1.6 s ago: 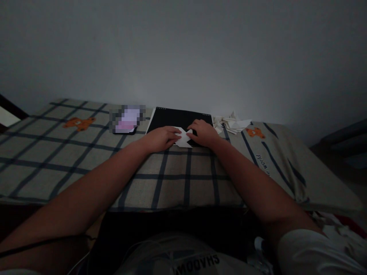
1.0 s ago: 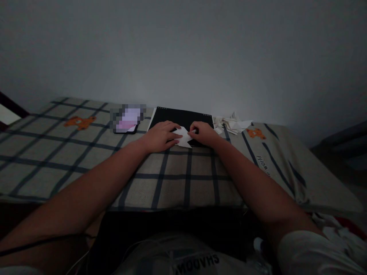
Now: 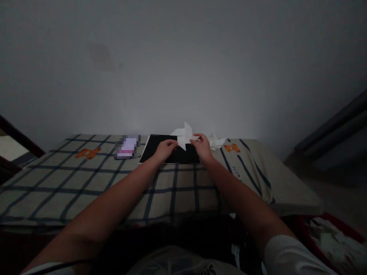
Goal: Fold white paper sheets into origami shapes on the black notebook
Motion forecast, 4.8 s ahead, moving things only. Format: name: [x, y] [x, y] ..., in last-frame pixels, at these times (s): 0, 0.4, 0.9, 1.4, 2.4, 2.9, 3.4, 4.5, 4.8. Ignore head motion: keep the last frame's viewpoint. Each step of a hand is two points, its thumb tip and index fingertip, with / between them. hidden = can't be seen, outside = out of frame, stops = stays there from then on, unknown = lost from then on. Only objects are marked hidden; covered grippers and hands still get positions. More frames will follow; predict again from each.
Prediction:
white origami pinwheel: [185, 135] [212, 133] [216, 138] [214, 138] [217, 140] stops
black notebook: [171, 147] [171, 147] [171, 147] [171, 147] [171, 147] [171, 147] [170, 147] [168, 152] [167, 154]
left hand: [178, 143]/[179, 145] [205, 139]/[205, 139] [209, 141]/[208, 139] [207, 142]/[207, 141] [162, 166]/[162, 157] [161, 163]/[162, 159] [163, 165]/[168, 160] [164, 166]/[166, 165] [162, 163]/[164, 161]
right hand: [190, 140]/[194, 136] [219, 137]/[220, 139] [222, 138]/[223, 137] [221, 138]/[222, 138] [174, 163]/[175, 154] [177, 163]/[177, 158] [179, 154]/[178, 153] [176, 158]/[176, 156] [175, 161]/[175, 159]

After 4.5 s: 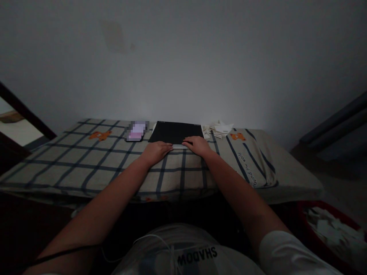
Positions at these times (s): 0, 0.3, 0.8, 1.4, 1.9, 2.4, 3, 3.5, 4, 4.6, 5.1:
white perforated paper sheet: hidden hidden [169, 141] [175, 131] [178, 104] [177, 130] stops
black notebook: [178, 133] [177, 133] [157, 142] stops
left hand: [171, 150]/[173, 149] [170, 147]/[171, 146] [174, 154]/[179, 153] [172, 152]/[174, 151] [172, 149]/[175, 147] [173, 149]/[175, 148] [177, 146]/[177, 146] [176, 146]/[174, 147] [177, 144]/[175, 146] [181, 144]/[180, 144] [184, 149]/[186, 148]
right hand: [182, 143]/[182, 141] [182, 145]/[182, 144] [184, 142]/[184, 143] [189, 121]/[190, 123] [198, 101]/[197, 102] [186, 139]/[186, 139] [185, 144]/[185, 145] [185, 146]/[184, 147] [187, 145]/[188, 147] [188, 144]/[191, 146] [192, 144]/[196, 146]

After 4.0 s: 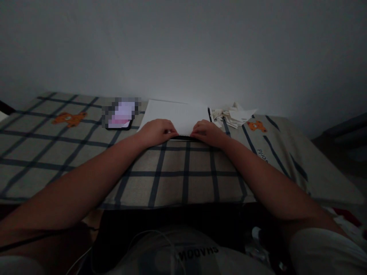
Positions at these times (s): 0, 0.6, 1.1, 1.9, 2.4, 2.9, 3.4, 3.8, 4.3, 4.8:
left hand: [176, 135]/[174, 135] [182, 135]/[181, 134] [185, 141]/[188, 139] [184, 141]/[193, 138] [198, 148]/[195, 138] [199, 151]/[194, 139] [200, 150]/[200, 137] stops
right hand: [190, 136]/[191, 139] [191, 134]/[194, 136] [197, 134]/[201, 136] [198, 135]/[202, 137] [200, 135]/[204, 137] [204, 136]/[207, 138] [207, 136]/[209, 138] [214, 135]/[213, 136] [205, 136]/[203, 137] [209, 137]/[207, 138]

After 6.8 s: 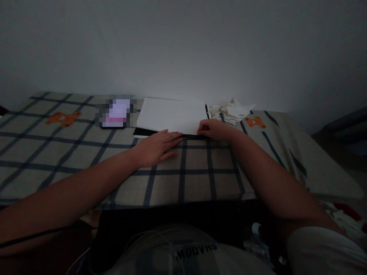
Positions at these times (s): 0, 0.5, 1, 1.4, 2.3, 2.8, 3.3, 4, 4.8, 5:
left hand: [177, 154]/[182, 140] [179, 156]/[183, 140] [181, 159]/[185, 140] [176, 155]/[178, 140] [175, 156]/[179, 139] [173, 156]/[176, 140] [172, 157]/[175, 140] [168, 154]/[169, 139] [166, 157]/[168, 139] [165, 158]/[168, 139]
right hand: [199, 134]/[200, 135] [199, 133]/[199, 134] [190, 138]/[187, 138] [189, 138]/[187, 138] [188, 137]/[183, 133] [184, 140]/[179, 136] stops

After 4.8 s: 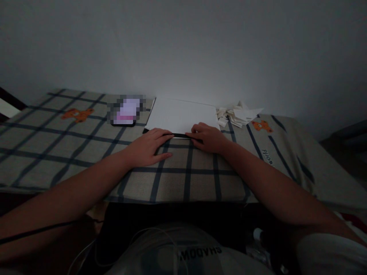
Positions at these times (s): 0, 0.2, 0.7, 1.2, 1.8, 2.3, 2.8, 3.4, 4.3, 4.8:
left hand: [172, 156]/[175, 138] [172, 156]/[174, 138] [172, 156]/[175, 139] [171, 157]/[175, 139] [170, 156]/[171, 138] [168, 151]/[167, 136] [161, 140]/[163, 131] [159, 140]/[165, 134] [170, 109]/[168, 111] [178, 118]/[174, 116]
right hand: [192, 140]/[185, 136] [192, 140]/[185, 136] [190, 140]/[182, 136] [190, 140]/[182, 136] [191, 140]/[182, 136] [192, 139]/[185, 137] [195, 137]/[195, 140] [178, 140]/[178, 139] [191, 121]/[191, 124] [185, 121]/[185, 124]

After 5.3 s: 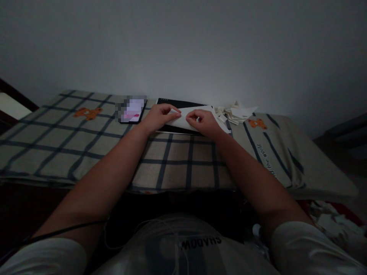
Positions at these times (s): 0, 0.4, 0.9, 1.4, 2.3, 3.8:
left hand: [181, 116]/[180, 115] [183, 120]/[181, 119] [183, 120]/[180, 120] [182, 120]/[180, 120] [175, 107]/[175, 112] [183, 121]/[182, 121]

